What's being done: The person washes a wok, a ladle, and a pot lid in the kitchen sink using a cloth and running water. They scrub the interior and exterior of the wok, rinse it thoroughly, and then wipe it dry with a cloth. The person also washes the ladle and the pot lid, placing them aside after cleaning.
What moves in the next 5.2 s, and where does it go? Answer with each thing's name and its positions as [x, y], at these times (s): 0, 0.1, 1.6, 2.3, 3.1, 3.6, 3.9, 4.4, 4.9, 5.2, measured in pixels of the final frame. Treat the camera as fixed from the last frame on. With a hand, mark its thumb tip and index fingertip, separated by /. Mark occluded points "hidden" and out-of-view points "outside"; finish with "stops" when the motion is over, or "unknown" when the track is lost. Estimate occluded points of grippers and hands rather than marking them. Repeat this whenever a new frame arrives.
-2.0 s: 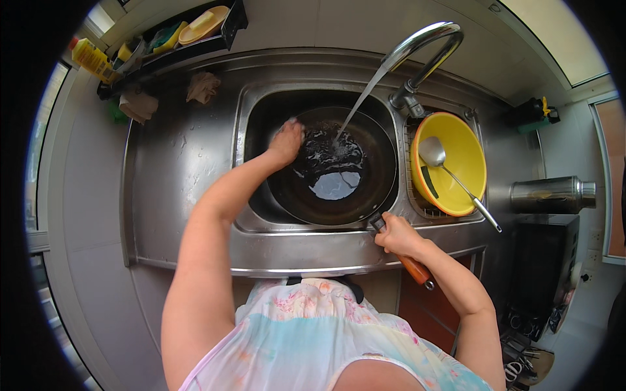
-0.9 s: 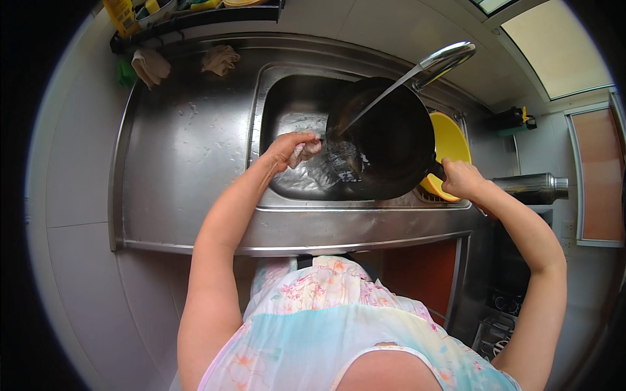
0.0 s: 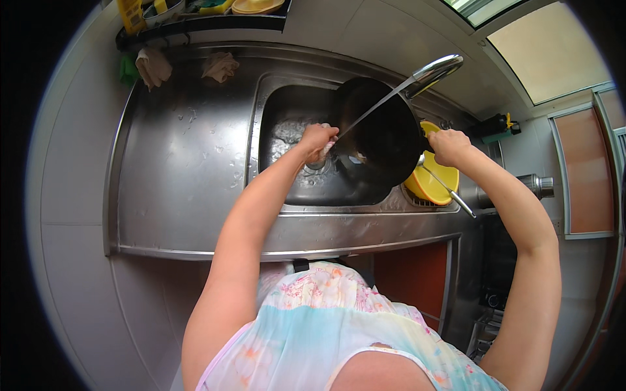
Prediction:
black wok with wooden handle: [378, 132] [380, 132] [343, 136] [365, 42] [403, 27] [397, 28] [404, 34] [367, 72] [374, 153] [366, 145]
left hand: [335, 129]/[333, 133] [343, 128]/[340, 132] [261, 119]/[266, 119] outside outside outside outside [267, 60]/[255, 46] [297, 154]/[293, 145] [295, 133]/[291, 126]
right hand: [443, 153]/[440, 145] [443, 152]/[440, 145] [424, 194]/[413, 185] [383, 131]/[379, 119] [385, 113]/[387, 108] [384, 129]/[386, 124] [412, 115]/[404, 132] [423, 122]/[430, 129] [438, 159]/[453, 171] [426, 181]/[431, 183]

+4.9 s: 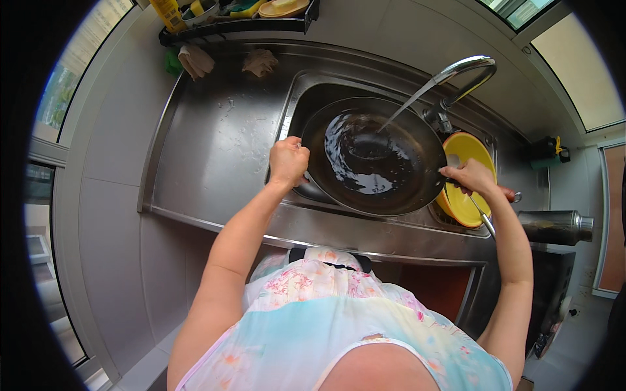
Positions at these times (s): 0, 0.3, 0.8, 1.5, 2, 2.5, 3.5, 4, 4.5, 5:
black wok with wooden handle: [373, 155] [364, 147] [389, 136] [359, 157] [327, 103] [350, 43] [369, 60] [386, 142] [384, 120] [392, 131]
small pink-white dishcloth: hidden hidden hidden [277, 162] [228, 88] hidden hidden [302, 164] [283, 122] [310, 137]
left hand: [301, 149]/[302, 141] [297, 131]/[297, 124] [320, 133]/[314, 139] [299, 143]/[296, 145] [251, 61]/[257, 62] outside outside [324, 140]/[318, 147] [290, 99]/[294, 96] [328, 107]/[324, 134]
right hand: [444, 170]/[461, 186] [428, 192]/[437, 196] [460, 161]/[469, 154] [443, 185]/[455, 185] [407, 168]/[413, 170] [385, 120]/[387, 111] [418, 123]/[417, 148] [450, 157]/[460, 166] [442, 134]/[450, 131] [468, 144]/[472, 144]

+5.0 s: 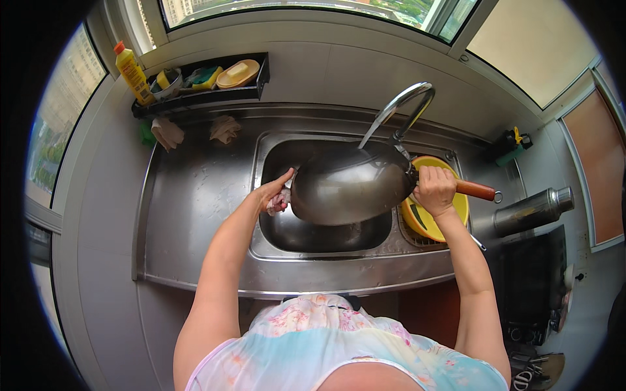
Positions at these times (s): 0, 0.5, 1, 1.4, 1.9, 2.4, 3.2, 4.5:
black wok with wooden handle: [350, 183] [350, 172] [336, 177] [374, 171] [370, 168] [335, 160] [324, 163] [338, 170]
small pink-white dishcloth: [280, 200] [285, 201] [278, 220] [314, 202] [303, 188] [272, 188] [259, 199] [274, 193]
left hand: [291, 170]/[292, 196] [297, 184]/[298, 179] [294, 206]/[275, 181] [329, 189]/[318, 165] [323, 158]/[320, 167] [286, 156]/[283, 168] [265, 164]/[272, 181] [280, 162]/[285, 179]
right hand: [422, 177]/[424, 177] [418, 175]/[416, 170] [405, 179]/[404, 177] [440, 185]/[439, 183] [434, 172]/[433, 167] [400, 151]/[398, 148] [386, 143]/[381, 135] [407, 178]/[407, 167]

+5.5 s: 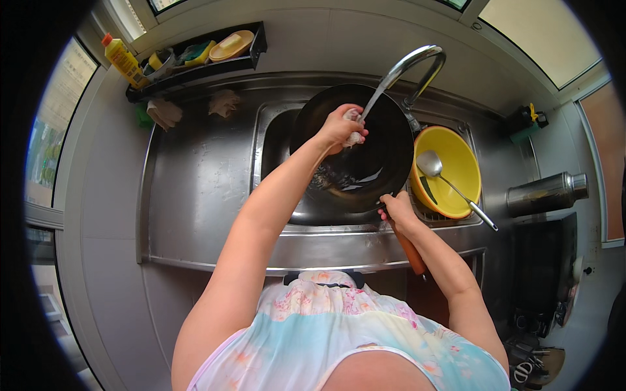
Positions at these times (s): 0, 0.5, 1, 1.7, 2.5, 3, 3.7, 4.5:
black wok with wooden handle: [352, 149] [359, 167] [360, 155] [343, 172] [325, 142] [314, 156] [321, 143] [318, 172]
small pink-white dishcloth: [353, 128] hidden hidden [403, 147] [262, 160] hidden hidden [292, 177]
left hand: [362, 127]/[362, 112] [399, 120]/[384, 122] [435, 134]/[443, 128] [395, 149]/[401, 134] [277, 157]/[271, 170] [289, 164]/[290, 174] [281, 166]/[285, 175] [270, 138]/[270, 122]
right hand: [382, 197]/[380, 198] [383, 214]/[386, 218] [388, 200]/[389, 206] [373, 215]/[378, 220] [382, 169]/[390, 164] [388, 177]/[386, 159] [392, 178]/[396, 161] [349, 227]/[352, 230]

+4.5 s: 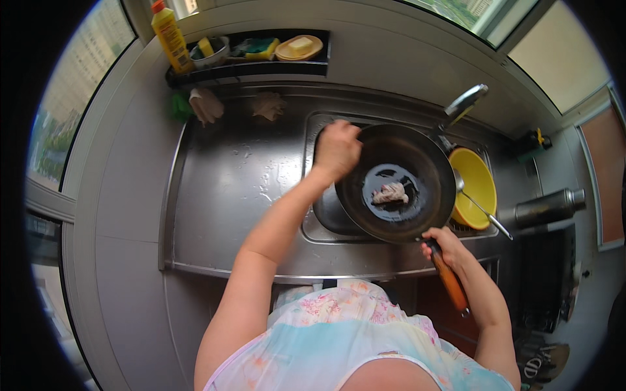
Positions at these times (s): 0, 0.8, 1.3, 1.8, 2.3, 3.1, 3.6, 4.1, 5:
black wok with wooden handle: [395, 183] [398, 164] [383, 172] [365, 161] [358, 194] [361, 188] [383, 163] [404, 163] [510, 312]
beige crumpled rag: [267, 106] [334, 173] [323, 106] [305, 115] [285, 127] [280, 147] [323, 220] [317, 173] [469, 211]
left hand: [354, 146]/[357, 130] [323, 183]/[321, 171] [315, 116]/[335, 109] [349, 220]/[368, 213] [274, 137]/[301, 134] [289, 159]/[310, 153] [322, 202]/[341, 197] [301, 169]/[314, 164] [491, 252]/[486, 245]
right hand: [425, 232]/[426, 236] [413, 222]/[412, 229] [411, 256]/[412, 265] [399, 241]/[399, 250] [402, 270]/[401, 273] [400, 261]/[398, 263] [407, 232]/[405, 238] [420, 224]/[418, 230] [497, 368]/[492, 370]

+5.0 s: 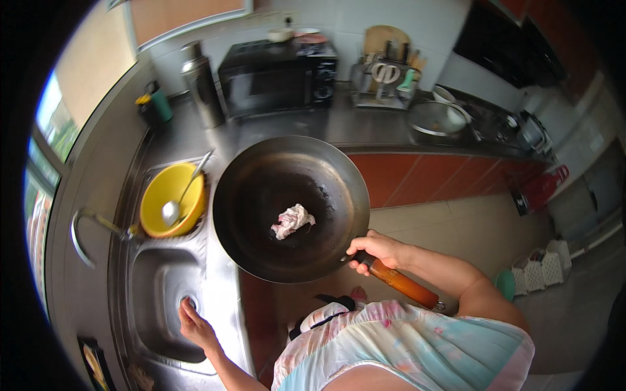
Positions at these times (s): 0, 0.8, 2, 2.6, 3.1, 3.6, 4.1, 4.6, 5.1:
black wok with wooden handle: [291, 209] [500, 158] [497, 102] stops
stove control knob: hidden [522, 113] hidden hidden [516, 128] [517, 132] [519, 140] [517, 141] [518, 129]
left hand: [185, 302]/[185, 298] [431, 128]/[424, 127] [492, 104]/[487, 105] [495, 105]/[490, 105] [494, 115]/[489, 116] [493, 133]/[487, 133] [495, 150]/[490, 149] [491, 138]/[486, 135] [509, 94]/[509, 89]
right hand: [349, 250]/[352, 255] [515, 174]/[514, 177] [511, 109]/[511, 110] [517, 118]/[514, 120] [516, 133]/[517, 133] [518, 135]/[516, 136] [517, 145]/[516, 144] [514, 140]/[515, 142] [520, 129]/[520, 124]

